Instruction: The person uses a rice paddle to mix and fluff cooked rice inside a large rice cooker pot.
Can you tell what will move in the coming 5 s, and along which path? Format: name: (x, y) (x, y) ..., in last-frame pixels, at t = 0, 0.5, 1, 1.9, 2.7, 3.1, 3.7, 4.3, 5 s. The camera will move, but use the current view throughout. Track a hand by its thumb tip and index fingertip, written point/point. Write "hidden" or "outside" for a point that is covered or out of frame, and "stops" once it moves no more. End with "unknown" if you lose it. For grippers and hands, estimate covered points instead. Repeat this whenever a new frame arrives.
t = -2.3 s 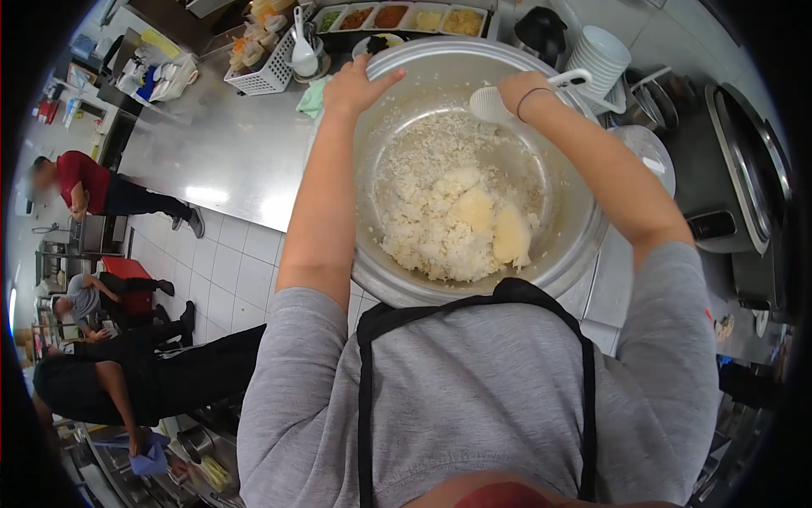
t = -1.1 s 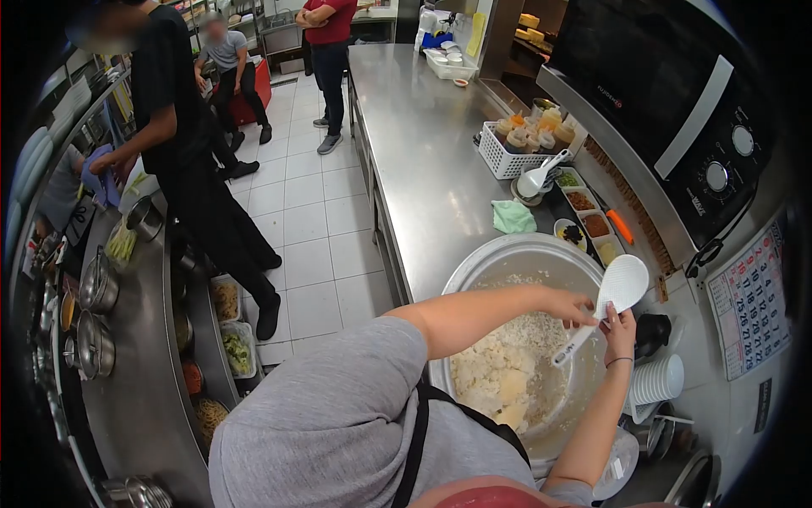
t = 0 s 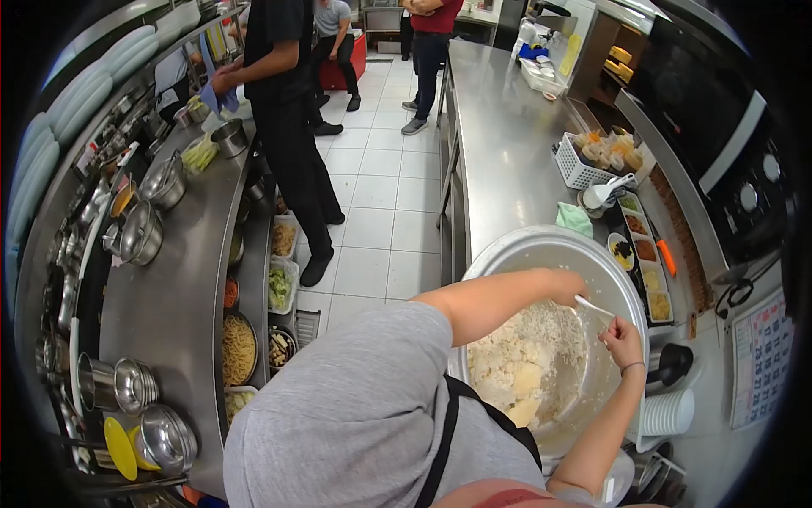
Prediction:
white plastic rice paddle: (591, 306) (579, 302) (590, 291) (591, 323) (593, 300) (619, 305) (557, 317) (594, 315) (535, 293)
left hand: (573, 309)/(577, 304) (563, 305)/(568, 296) (574, 293)/(581, 286) (578, 315)/(587, 312) (656, 297)/(658, 300) (653, 334)/(653, 336) (599, 251)/(612, 231) (595, 238)/(597, 230) (591, 233)/(592, 228)
right hand: (599, 337)/(613, 338) (588, 340)/(595, 335) (587, 341)/(591, 339) (587, 338)/(598, 319) (599, 299)/(605, 293) (621, 284)/(615, 278) (541, 297)/(542, 293) (607, 293)/(603, 294) (531, 276)/(531, 276)

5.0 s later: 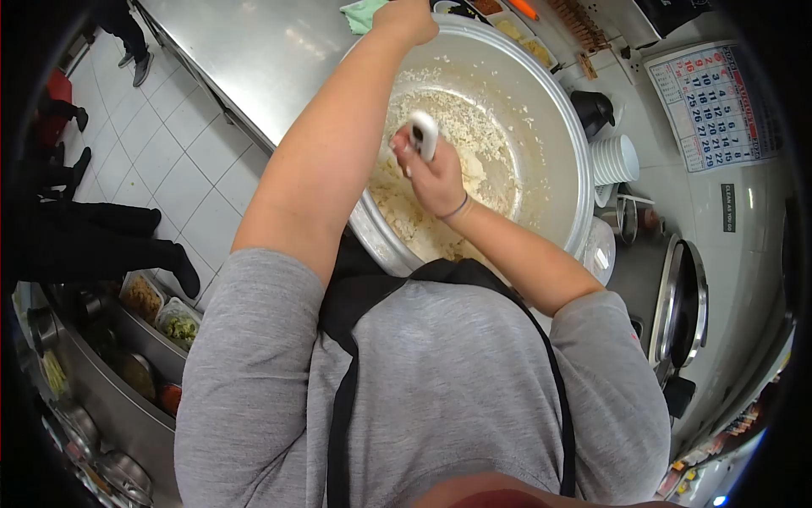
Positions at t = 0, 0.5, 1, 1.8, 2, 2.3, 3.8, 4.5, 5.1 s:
white plastic rice paddle: (419, 159) (484, 138) (472, 127) (495, 132) (471, 87) (455, 125) (470, 160) (478, 158) (492, 195)
left hand: (422, 19)/(417, 11) (427, 21)/(420, 12) (429, 26)/(418, 13) (432, 28)/(420, 13) (434, 28)/(421, 14) (430, 19)/(419, 11) (436, 22)/(427, 8) stops
right hand: (397, 140)/(395, 138) (487, 76)/(483, 88) (458, 87)/(456, 84) (492, 82)/(487, 92) (471, 31)/(468, 45) (465, 65)/(461, 80) (441, 119)/(439, 115) (447, 134)/(438, 122) (473, 142)/(470, 148)

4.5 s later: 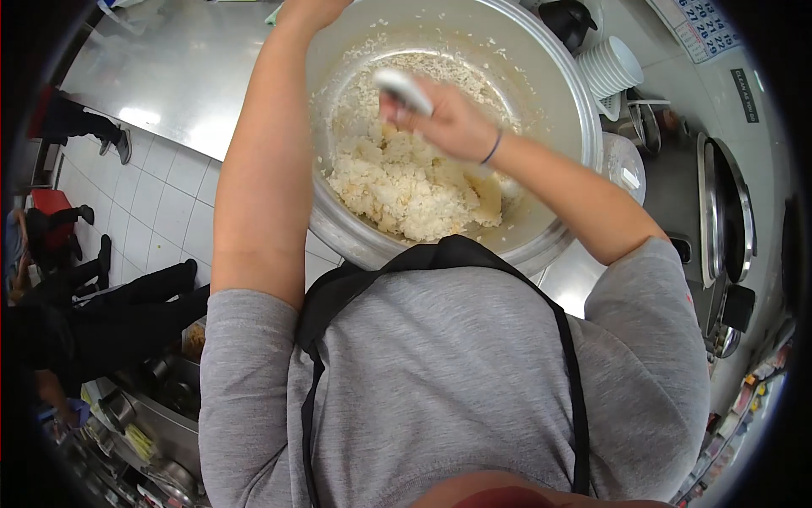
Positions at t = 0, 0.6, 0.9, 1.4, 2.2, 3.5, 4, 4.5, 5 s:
white plastic rice paddle: (431, 124) (480, 148) (394, 161) (447, 83) (406, 82) (350, 78) (400, 139) (387, 151) (474, 46)
right hand: (383, 114)/(375, 103) (438, 99)/(439, 106) (333, 131)/(349, 126) (406, 52)/(409, 40) (356, 61)/(360, 58) (333, 20)/(337, 54) (371, 139)/(380, 144) (356, 150)/(363, 149) outside/(467, 15)

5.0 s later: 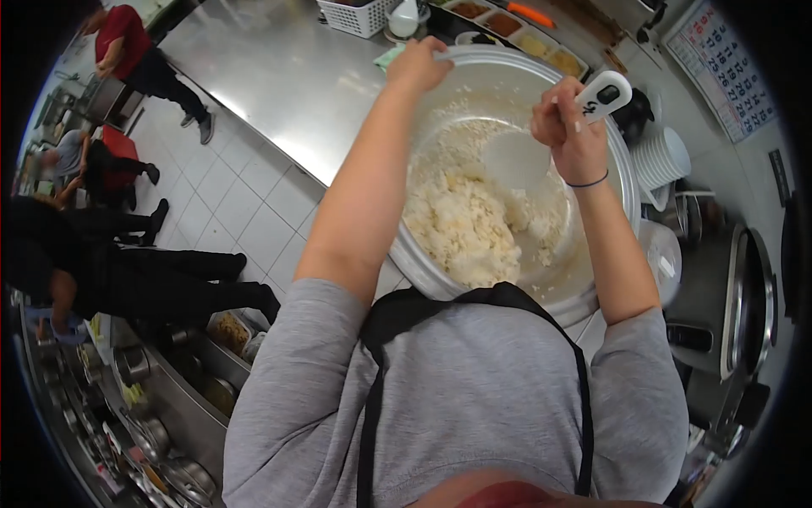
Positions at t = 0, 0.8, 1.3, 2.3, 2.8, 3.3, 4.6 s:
white plastic rice paddle: (549, 137) (449, 181) (465, 154) (484, 155) (494, 150) stops
left hand: (454, 68)/(441, 51) (442, 55)/(430, 45) (444, 60)/(434, 50) (449, 60)/(439, 48) (451, 60)/(440, 48) (450, 41)/(443, 27) (414, 8)/(438, 15)
right hand: (559, 101)/(548, 112) (424, 158)/(430, 172) (440, 132)/(443, 144) (450, 127)/(452, 135) (478, 103)/(479, 121) (476, 116)/(461, 136) (484, 97)/(480, 72)

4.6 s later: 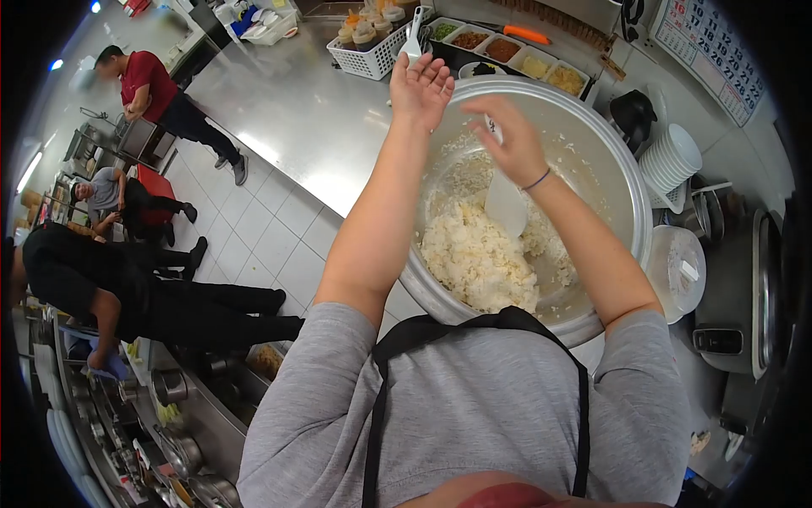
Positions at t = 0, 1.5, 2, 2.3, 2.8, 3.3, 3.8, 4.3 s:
white plastic rice paddle: (500, 178) (500, 178) (500, 178) (545, 197) (570, 259) (548, 275) (501, 255) (588, 205)
left hand: (405, 54)/(429, 57) (514, 134)/(541, 123) (455, 109)/(440, 87) (451, 110)/(433, 86) (449, 109)/(430, 88) (454, 110)/(432, 90) (449, 113)/(429, 89) (448, 114)/(428, 91)
right hand: (475, 131)/(467, 109) (531, 102)/(540, 92) (488, 161)/(481, 147) (546, 200)/(557, 187) (583, 267)/(580, 262) (570, 272)/(575, 285) (522, 250)/(502, 267) (630, 207)/(619, 205)

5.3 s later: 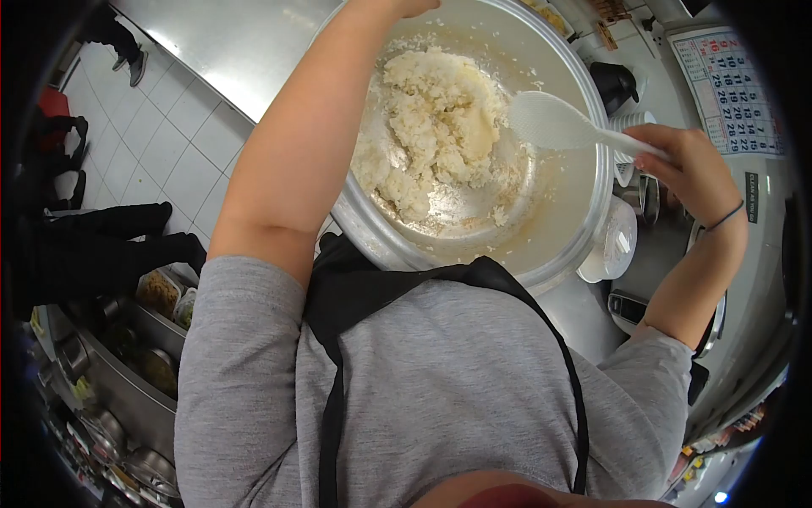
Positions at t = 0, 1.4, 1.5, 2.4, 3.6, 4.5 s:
white plastic rice paddle: (590, 132) (528, 95) (556, 93) (526, 125) (510, 51) (489, 87)
right hand: (634, 158)/(625, 143) (567, 108)/(553, 100) (594, 113)/(582, 95) (565, 138)/(552, 128) (531, 42)/(525, 34) (518, 131)/(503, 130)

